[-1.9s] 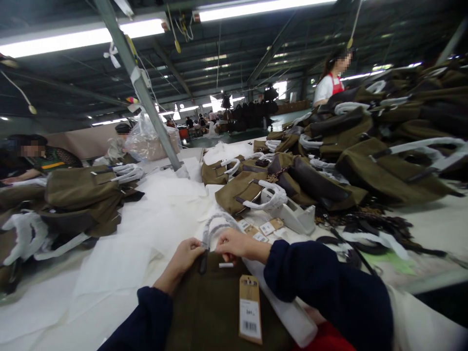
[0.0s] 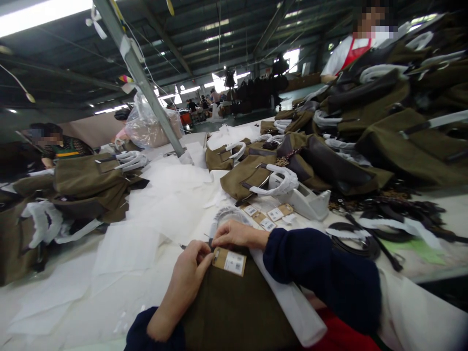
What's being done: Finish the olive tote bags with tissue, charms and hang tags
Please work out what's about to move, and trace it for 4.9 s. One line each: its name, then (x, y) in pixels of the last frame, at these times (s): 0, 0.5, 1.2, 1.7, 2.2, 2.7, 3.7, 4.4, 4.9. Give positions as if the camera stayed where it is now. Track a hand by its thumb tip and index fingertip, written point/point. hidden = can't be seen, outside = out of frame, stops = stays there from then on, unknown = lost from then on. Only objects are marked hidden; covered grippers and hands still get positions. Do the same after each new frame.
right hand: (213, 245)/(216, 248) (214, 247)/(216, 250) (210, 233)/(211, 239) (217, 247)/(216, 249) (219, 251)/(216, 253) (220, 252)/(217, 254) stops

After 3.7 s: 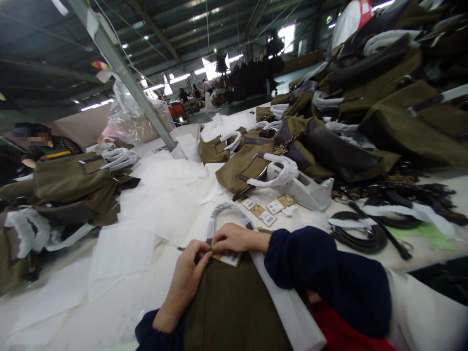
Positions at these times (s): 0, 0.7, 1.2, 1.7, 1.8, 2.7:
olive tote bag with white-wrapped handles: (233, 304) (233, 304) (233, 304) (232, 294) (234, 291) (212, 261)
brown hang tag with barcode label: (227, 256) (226, 257) (228, 257) (227, 255) (228, 254) (217, 246)
left hand: (210, 252)/(210, 254) (209, 251)/(212, 254) (212, 251)/(213, 255) (198, 247)/(196, 247) (204, 245)/(200, 250) (170, 250)/(164, 254)
right hand: (214, 251)/(214, 254) (215, 252)/(214, 255) (214, 253)/(216, 256) (241, 222)/(248, 216) (242, 226)/(251, 220) (240, 187)/(251, 186)

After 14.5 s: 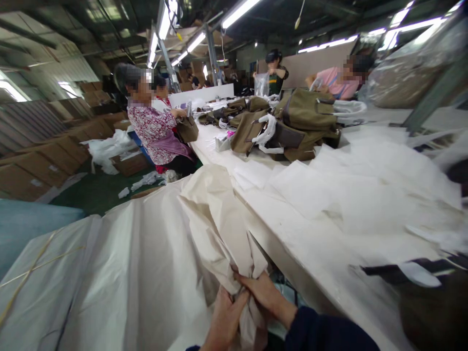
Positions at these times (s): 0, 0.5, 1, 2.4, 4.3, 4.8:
large off-white tissue paper sheet: (225, 249) (216, 255) (286, 228) (283, 232) (219, 261) (223, 256)
large off-white tissue paper sheet: (150, 273) (150, 273) (150, 273) (172, 251) hidden hidden
right hand: (235, 274)/(234, 263) (253, 293)/(245, 265) (303, 247)/(298, 236) (304, 254)/(297, 240) (248, 253)/(246, 245) (252, 254)/(252, 247)

